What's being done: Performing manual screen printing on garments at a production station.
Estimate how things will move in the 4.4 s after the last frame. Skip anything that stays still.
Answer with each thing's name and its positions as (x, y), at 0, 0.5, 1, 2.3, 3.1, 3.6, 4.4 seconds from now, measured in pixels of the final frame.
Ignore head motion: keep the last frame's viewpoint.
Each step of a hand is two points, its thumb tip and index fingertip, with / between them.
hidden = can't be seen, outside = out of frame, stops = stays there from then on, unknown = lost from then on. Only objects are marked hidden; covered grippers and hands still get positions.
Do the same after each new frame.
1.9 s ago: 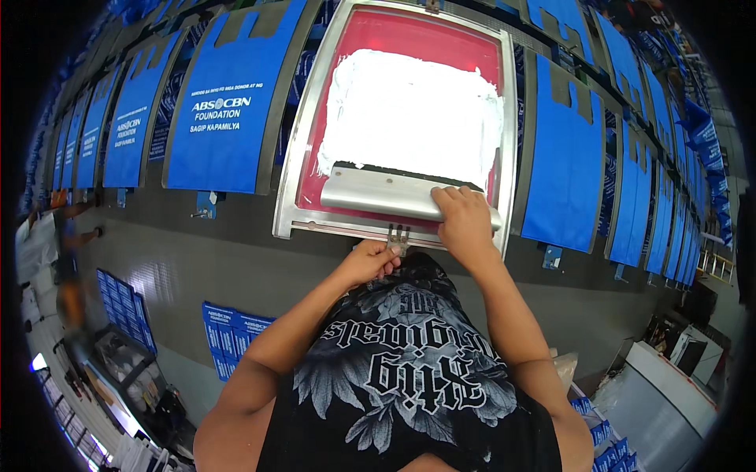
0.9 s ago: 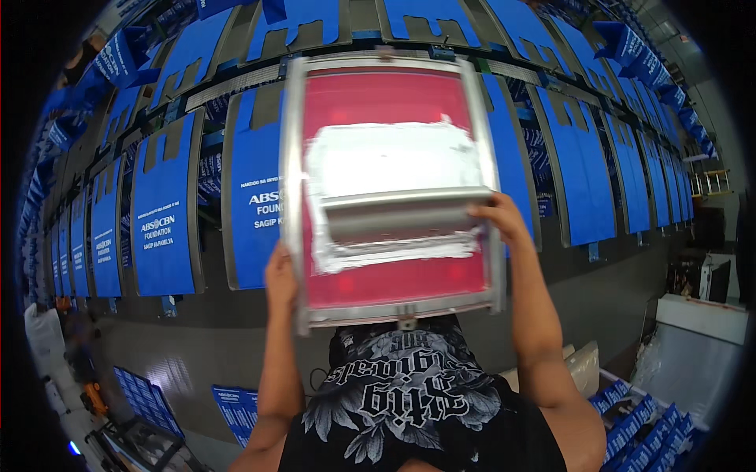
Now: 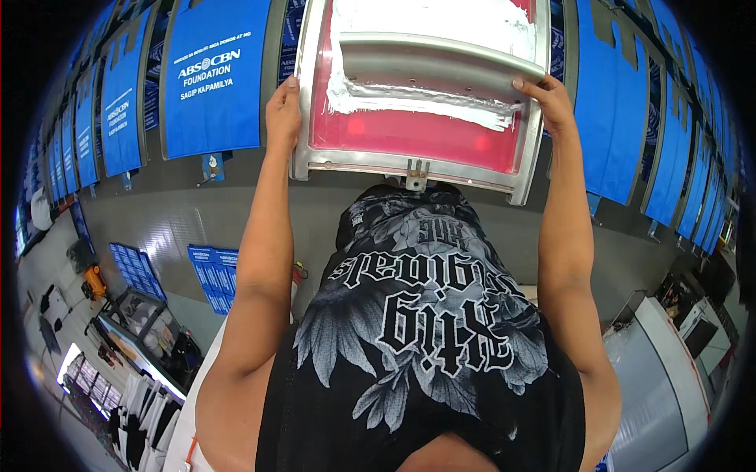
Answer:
metal-handled squeegee: (439, 65) (441, 85) (442, 49) (443, 7) (436, 112) outside (434, 125)
left hand: (293, 79)/(301, 79) (303, 89)/(298, 84) (366, 43)/(370, 28) (382, 15)/(374, 4) (364, 111)/(371, 92) (391, 20)/(363, 6) (428, 185)/(422, 205)
right hand: (516, 83)/(518, 74) (516, 98)/(518, 83) (524, 75)/(515, 60) (518, 40)/(504, 25) (508, 127)/(499, 109) outside (483, 137)/(464, 111)

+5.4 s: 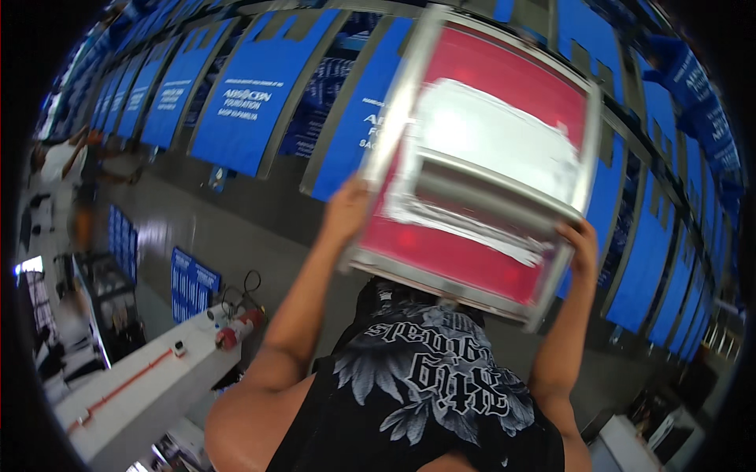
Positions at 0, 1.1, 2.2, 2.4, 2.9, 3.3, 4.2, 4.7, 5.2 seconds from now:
aluminum printing screen with red mesh: (478, 169) (558, 204) stops
metal-handled squeegee: (494, 198) (565, 218) (584, 210) (562, 229) (582, 183) (563, 226) (556, 278) (593, 157) (578, 149)
left hand: (366, 184)/(363, 176) (486, 205)/(472, 196) (549, 200)/(554, 193) (520, 228)/(532, 212) (545, 178)/(544, 164) (529, 214)/(534, 200) (521, 255)/(529, 246) (565, 157)/(563, 132) (531, 318)/(519, 328)
right hand: (559, 228)/(560, 214) (609, 244)/(608, 233) (610, 242)/(608, 228) (594, 256)/(593, 239) (609, 218)/(605, 201) (597, 248)/(594, 233) (590, 291)/(586, 274) (623, 188)/(615, 172) (608, 176)/(600, 157)

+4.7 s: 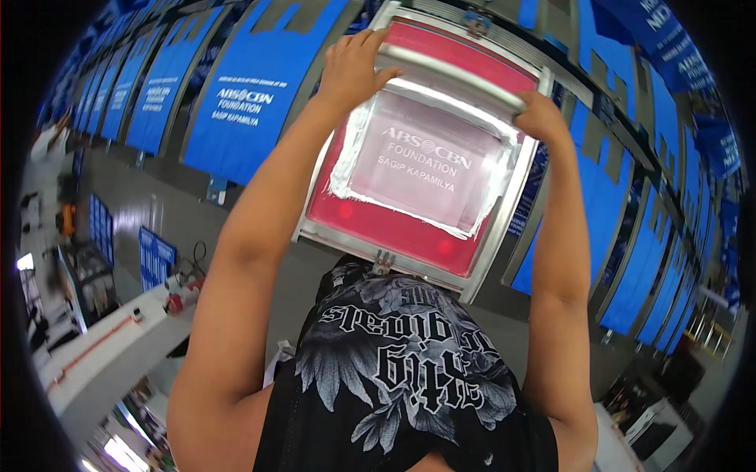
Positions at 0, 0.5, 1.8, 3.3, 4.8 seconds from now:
aluminum printing screen with red mesh: (425, 151) (430, 153) (446, 161) (570, 229) (575, 230)
metal-handled squeegee: (449, 79) (448, 79) (442, 184) (566, 247) (560, 284)
left hand: (390, 81)/(380, 55) (390, 281)/(380, 292) (310, 168)/(309, 161) (498, 232)/(484, 213) (526, 262)/(535, 250)
right hand: (520, 119)/(509, 102) (496, 106)/(487, 87) (509, 216)/(512, 204) (600, 271)/(602, 260) (591, 297)/(589, 282)

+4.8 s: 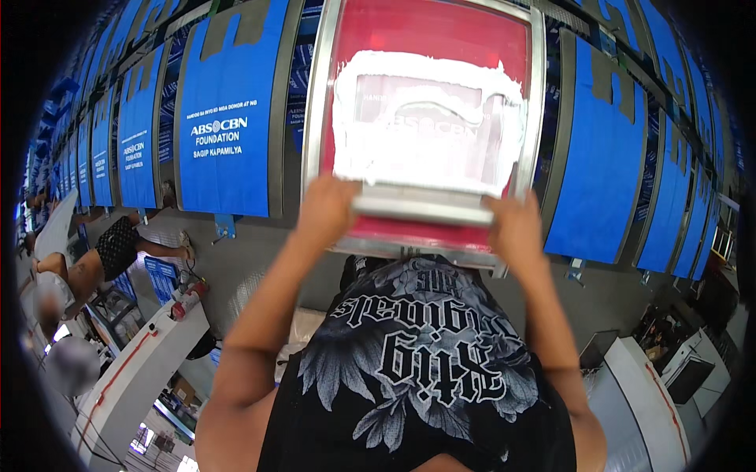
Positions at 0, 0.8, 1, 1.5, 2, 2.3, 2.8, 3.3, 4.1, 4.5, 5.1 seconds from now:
metal-handled squeegee: (422, 205) (441, 87) (431, 146) (439, 69) (425, 50) (432, 55) (419, 198) (421, 203) (419, 223) (435, 102) (427, 153)
left hand: (352, 189)/(360, 172) (380, 93)/(380, 76) (363, 149)/(366, 129) (378, 73)/(370, 51) (406, 265)/(399, 276) (419, 273)/(417, 283) (409, 256)/(404, 267) (382, 226)/(368, 199) (352, 220)/(362, 201) (367, 114)/(365, 99) (360, 155)/(364, 137)
right hand: (500, 216)/(488, 194) (516, 121)/(505, 101) (513, 174)/(500, 151) (515, 91)/(498, 73) (502, 71)/(487, 48) (493, 77)/(473, 50) (468, 211)/(460, 192) (497, 213)/(489, 196) (493, 236)/(481, 216) (511, 136)/(498, 115) (511, 175)/(498, 157)

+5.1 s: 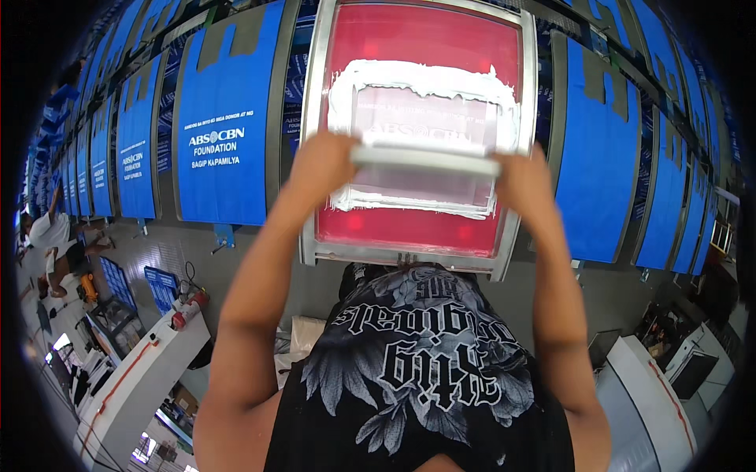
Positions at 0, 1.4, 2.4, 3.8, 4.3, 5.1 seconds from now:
aluminum printing screen with red mesh: (421, 131) (419, 134) (426, 135) (579, 176) stops
metal-handled squeegee: (425, 160) (418, 146) (437, 158) (585, 198) (593, 238) (595, 176)
left hand: (359, 163)/(362, 145) (418, 277)/(415, 293) (307, 184)/(306, 177) (517, 199)/(497, 183) (564, 225)/(569, 213) (557, 173)/(559, 159)
right hand: (509, 181)/(495, 163) (485, 170)/(463, 142) (513, 180)/(512, 166) (627, 216)/(626, 205) (625, 247)/(622, 234) (627, 194)/(623, 179)

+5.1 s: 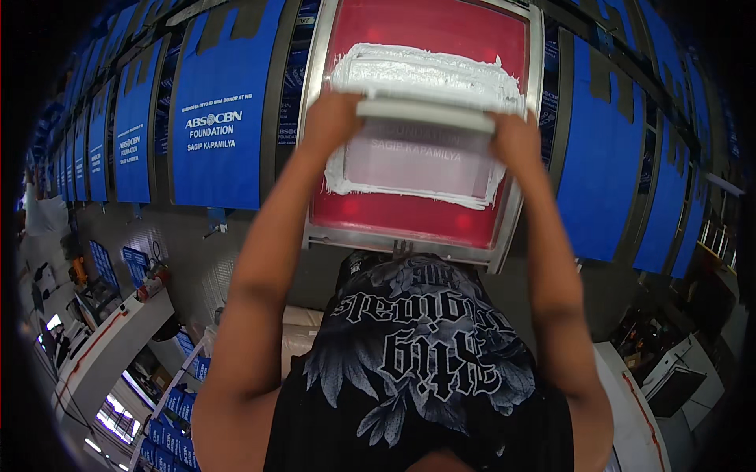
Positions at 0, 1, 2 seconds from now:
metal-handled squeegee: (424, 116) (424, 168) (435, 44)
left hand: (357, 120)/(358, 105) (359, 164)/(364, 149) (414, 265)/(411, 279)
right hand: (500, 136)/(489, 116) (498, 183)/(488, 161) (497, 67)/(478, 47)

